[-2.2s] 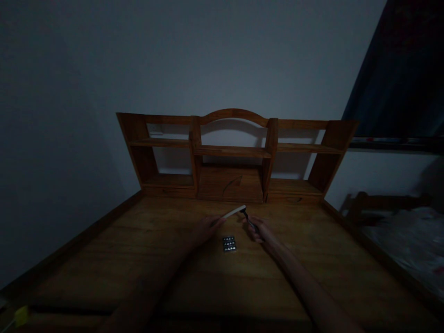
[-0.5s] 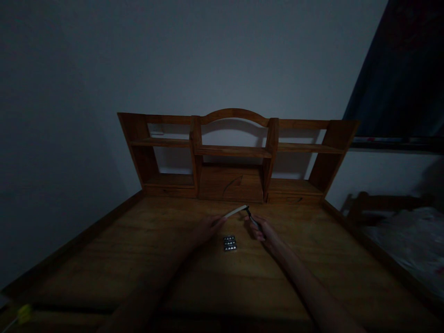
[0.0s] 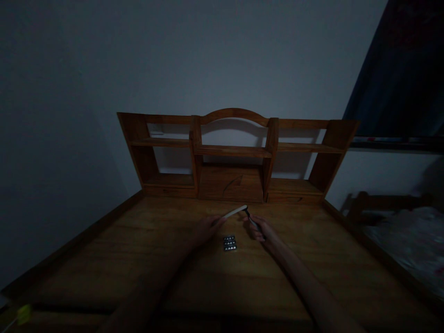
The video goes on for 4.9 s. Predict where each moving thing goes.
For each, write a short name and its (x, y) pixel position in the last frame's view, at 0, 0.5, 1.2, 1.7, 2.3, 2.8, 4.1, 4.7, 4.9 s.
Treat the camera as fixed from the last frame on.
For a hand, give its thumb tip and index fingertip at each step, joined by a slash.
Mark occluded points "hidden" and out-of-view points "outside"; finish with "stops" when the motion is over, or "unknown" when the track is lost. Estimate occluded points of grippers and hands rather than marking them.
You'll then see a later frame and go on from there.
silver and black razor handle: (254, 224) (255, 225) (255, 224) (252, 222) (251, 216) (252, 216) (254, 213) stops
pale toothbrush: (228, 215) (229, 217) (229, 215) (225, 211) (227, 213) (227, 214) (205, 228) (211, 224) (212, 223)
left hand: (225, 219)/(227, 222) (225, 219)/(225, 222) (223, 217)/(223, 223) (220, 215)/(223, 218) (223, 218)/(225, 224) (223, 218)/(226, 223) (204, 230)/(202, 234) (224, 236)/(223, 235) (229, 247)/(231, 243)
right hand: (250, 216)/(246, 219) (251, 215)/(246, 219) (251, 215)/(245, 218) (248, 217)/(248, 218) (248, 219)/(248, 216) (248, 218)/(249, 214) stops

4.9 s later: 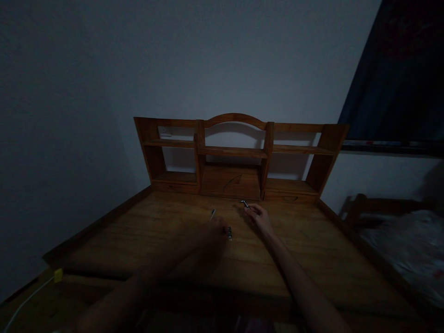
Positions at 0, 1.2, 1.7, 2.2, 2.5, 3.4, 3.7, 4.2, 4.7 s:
silver and black razor handle: (250, 208) (249, 209) (246, 209) (241, 213) (241, 213) (243, 218) stops
left hand: (225, 237)/(227, 234) (223, 238)/(225, 235) (233, 210)/(232, 206) (232, 213)/(236, 211) (233, 214)/(237, 211) (233, 217)/(238, 213) (232, 214)/(236, 208) stops
right hand: (247, 209)/(246, 208) (246, 210)/(245, 209) (244, 210)/(244, 210) (240, 213)/(239, 215) (241, 213)/(240, 215) (241, 213)/(239, 220) stops

